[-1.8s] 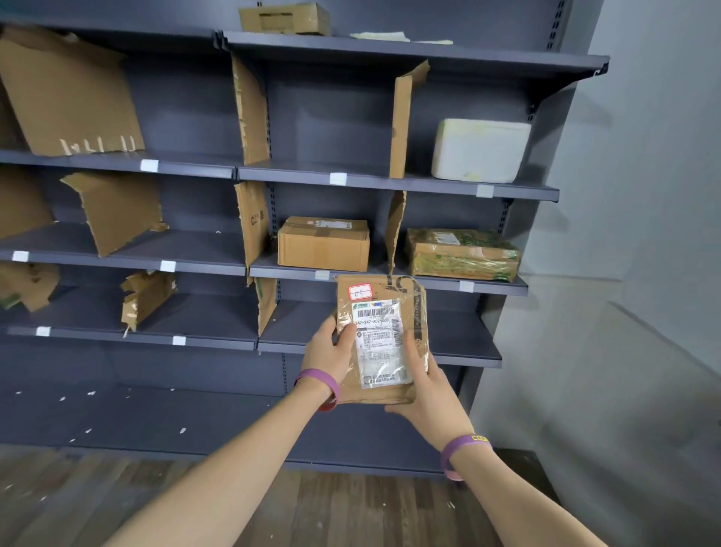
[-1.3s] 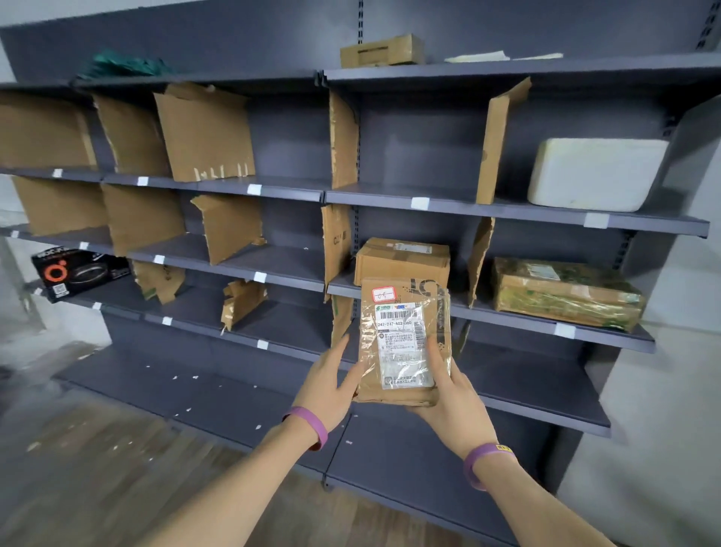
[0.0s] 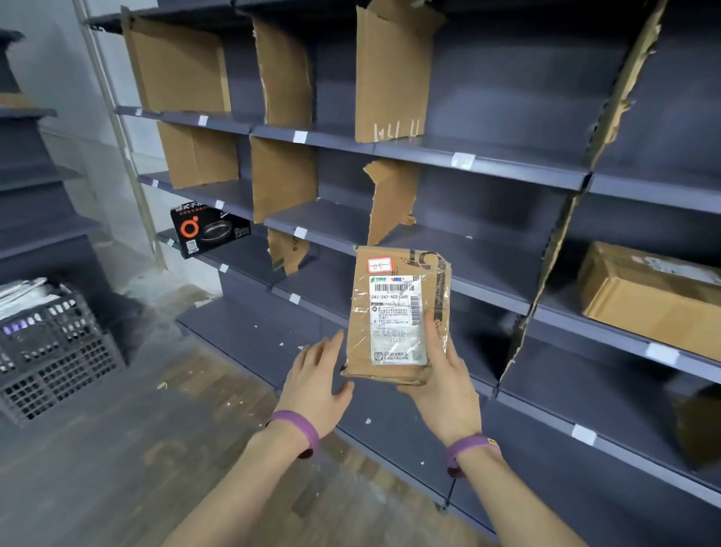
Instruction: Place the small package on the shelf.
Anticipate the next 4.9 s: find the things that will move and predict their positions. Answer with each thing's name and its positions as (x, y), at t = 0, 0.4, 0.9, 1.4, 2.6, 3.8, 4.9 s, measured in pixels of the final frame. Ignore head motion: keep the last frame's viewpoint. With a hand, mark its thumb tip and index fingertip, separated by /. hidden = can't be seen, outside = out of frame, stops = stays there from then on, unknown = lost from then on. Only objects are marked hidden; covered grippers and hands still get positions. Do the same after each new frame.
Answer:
small taped cardboard package with white label: (398, 315) (341, 243) (253, 204) (181, 174) (177, 84) (203, 99) (203, 99)
left hand: (350, 374)/(338, 325) (309, 287)/(304, 249) (227, 243)/(217, 209) (153, 204)/(148, 177) (166, 115)/(155, 86) (187, 131)/(187, 111) (193, 151)/(195, 129)
right hand: (396, 377)/(429, 309) (334, 287)/(362, 235) (254, 240)/(267, 192) (176, 207)/(183, 163) (170, 116)/(171, 78) (201, 133)/(206, 118) (204, 150)/(213, 133)

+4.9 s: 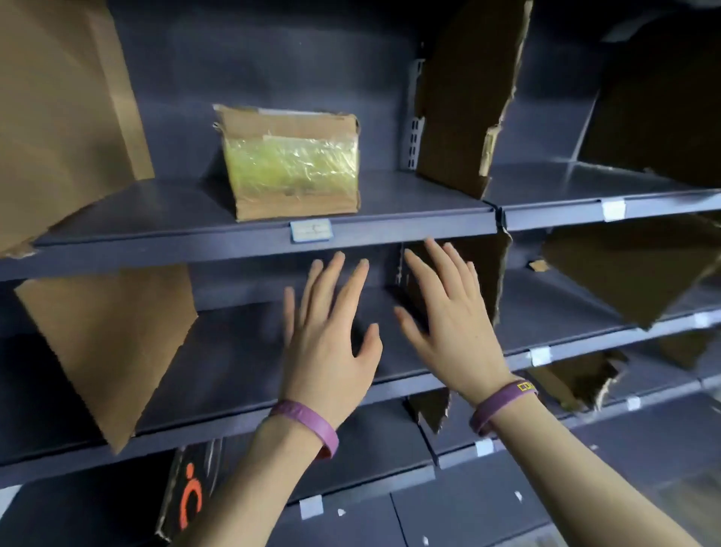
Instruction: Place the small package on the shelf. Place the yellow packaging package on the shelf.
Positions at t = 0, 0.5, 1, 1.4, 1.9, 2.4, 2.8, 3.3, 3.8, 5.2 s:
left hand: (369, 325)/(363, 261) (672, 466)/(663, 389) outside outside outside outside outside outside outside outside
right hand: (399, 307)/(410, 252) (718, 472)/outside outside outside outside outside outside outside outside outside

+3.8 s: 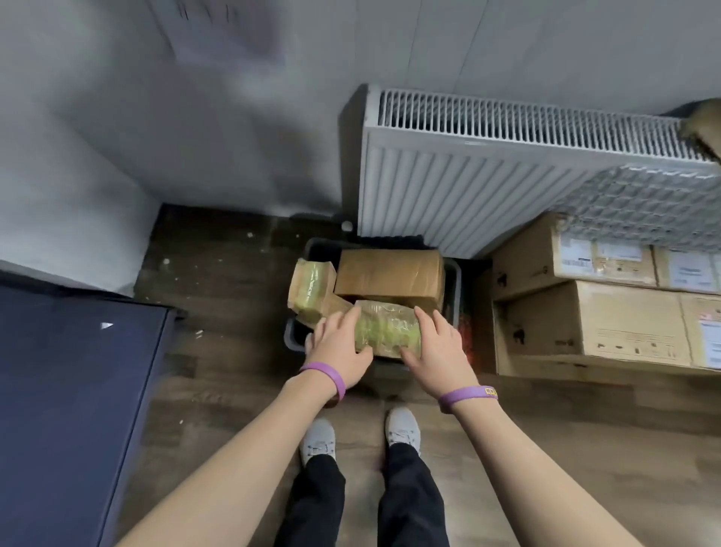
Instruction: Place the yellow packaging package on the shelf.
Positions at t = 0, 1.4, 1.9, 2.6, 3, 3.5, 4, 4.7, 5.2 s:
package wrapped in yellow tape: (388, 328) (416, 205) (320, 71) (305, 155) (329, 179) (332, 124) (349, 159) (348, 306) (293, 255)
left hand: (369, 342)/(356, 301) (368, 227)/(301, 143) (177, 92)/(30, 103) (236, 283)/(77, 160) (101, 213)/(193, 268) (234, 325)/(215, 274) (239, 292)/(220, 243) (162, 259)/(141, 197) (224, 340)/(162, 287)
right hand: (402, 343)/(419, 306) (461, 224)/(500, 127) (436, 65)/(450, 127) outside/(459, 85) (477, 165)/(455, 78) (495, 243)/(528, 172) (488, 248)/(531, 219) (427, 236)/(422, 147) (376, 192)/(403, 70)

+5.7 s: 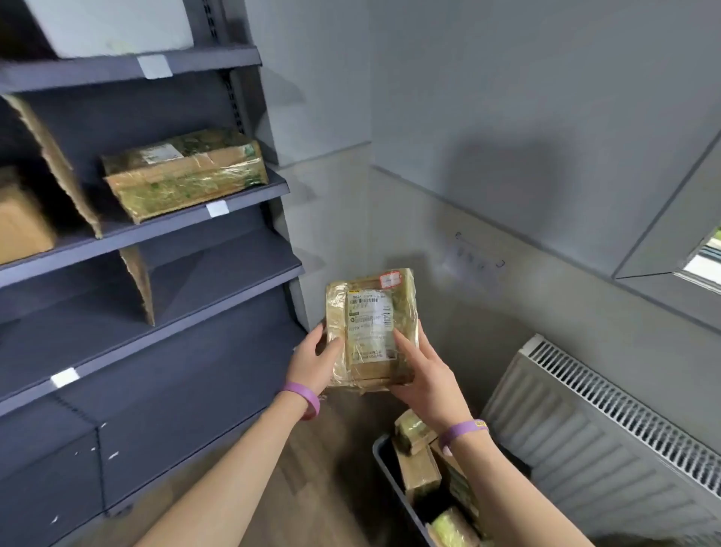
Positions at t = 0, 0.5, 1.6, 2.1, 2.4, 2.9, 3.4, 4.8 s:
package wrapped in yellow tape: (372, 330) (209, 370) (56, 389) (50, 361) (53, 347) (62, 353) (67, 343) (67, 343)
left hand: (341, 334)/(344, 320) (103, 420)/(101, 400) outside outside outside (9, 359)/outside (7, 393)/outside (96, 354)/(99, 331)
right hand: (386, 384)/(392, 326) (190, 428)/(211, 361) (32, 416)/(52, 363) (14, 374)/(36, 335) (37, 357)/(41, 324) (45, 347)/(44, 321) (73, 357)/(72, 320) (144, 349)/(154, 319)

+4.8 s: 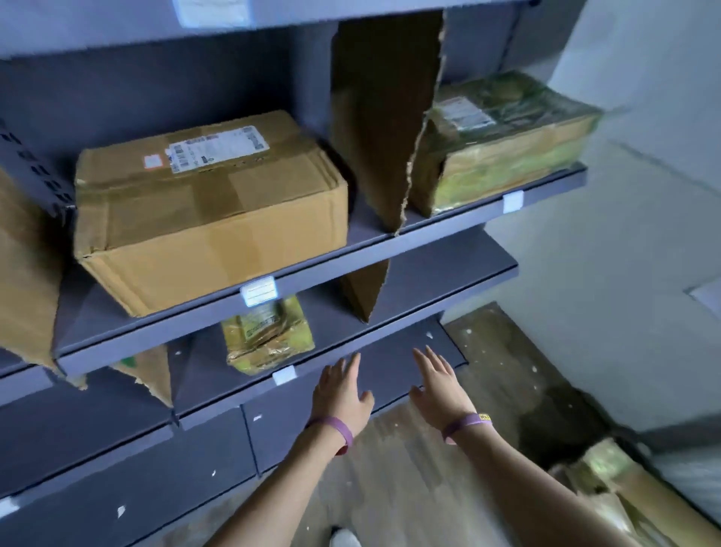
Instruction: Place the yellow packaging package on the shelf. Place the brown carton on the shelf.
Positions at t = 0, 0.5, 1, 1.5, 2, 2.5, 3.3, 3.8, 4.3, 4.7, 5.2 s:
long brown carton with shipping label: (644, 496) (644, 496) (644, 496) (644, 496) (644, 496) (679, 537) outside outside outside outside outside
left hand: (368, 386)/(356, 349) (700, 518)/(690, 462) outside outside (675, 531)/(677, 513) (663, 540)/(674, 522) outside outside outside outside outside
right hand: (417, 385)/(416, 343) outside outside outside outside outside outside outside outside outside outside

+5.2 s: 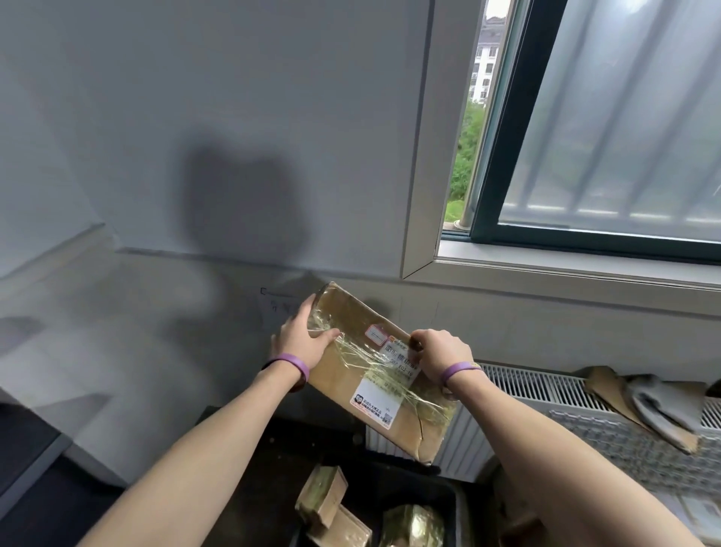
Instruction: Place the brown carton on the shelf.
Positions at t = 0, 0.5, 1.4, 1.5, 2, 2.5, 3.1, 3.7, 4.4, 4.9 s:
long brown carton with shipping label: (381, 370) (307, 344) (30, 508) outside hidden hidden hidden hidden hidden hidden
left hand: (337, 325)/(314, 292) (237, 331)/(216, 325) outside outside unknown
right hand: (422, 356)/(411, 357) (338, 390)/(370, 326) (155, 504)/(116, 394) outside/(37, 454) outside unknown

